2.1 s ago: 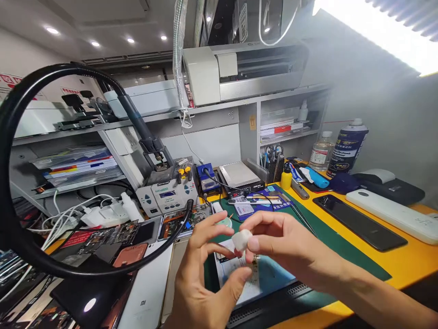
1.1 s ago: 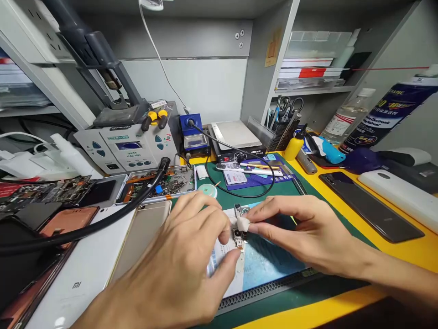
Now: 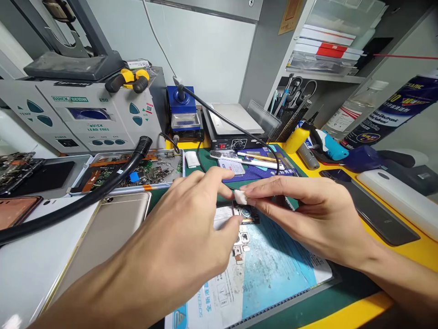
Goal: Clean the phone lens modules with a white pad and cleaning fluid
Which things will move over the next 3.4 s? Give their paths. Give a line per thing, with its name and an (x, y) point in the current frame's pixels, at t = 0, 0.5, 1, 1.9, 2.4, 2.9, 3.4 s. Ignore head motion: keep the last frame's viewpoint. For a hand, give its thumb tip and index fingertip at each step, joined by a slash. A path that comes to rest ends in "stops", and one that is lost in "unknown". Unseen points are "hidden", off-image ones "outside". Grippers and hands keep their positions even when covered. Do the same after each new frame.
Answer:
white cleaning pad: (240, 196) (242, 194) (240, 199) (261, 184) (268, 180) (271, 184) (277, 179)
phone camera module with blue lens: (246, 215) (247, 213) (247, 215) (244, 214) (246, 214) (247, 213) (240, 201)
left hand: (231, 211)/(238, 178) (230, 211)/(236, 175) (228, 211)/(235, 175) (236, 210)/(237, 205) (232, 214)/(240, 210) (233, 212)/(243, 208) (236, 198)/(243, 197)
right hand: (256, 204)/(247, 203) (257, 203)/(247, 202) (256, 206)/(245, 205) (265, 186)/(263, 186) (271, 183)/(269, 183) (274, 185)/(272, 186) (284, 176)/(279, 177)

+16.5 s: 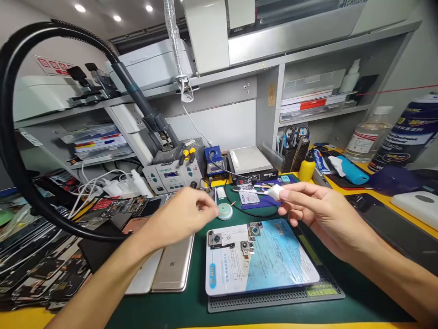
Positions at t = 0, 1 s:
left hand: (220, 211)/(220, 218) (211, 239)/(212, 230)
right hand: (279, 191)/(277, 192) (272, 197)/(271, 197)

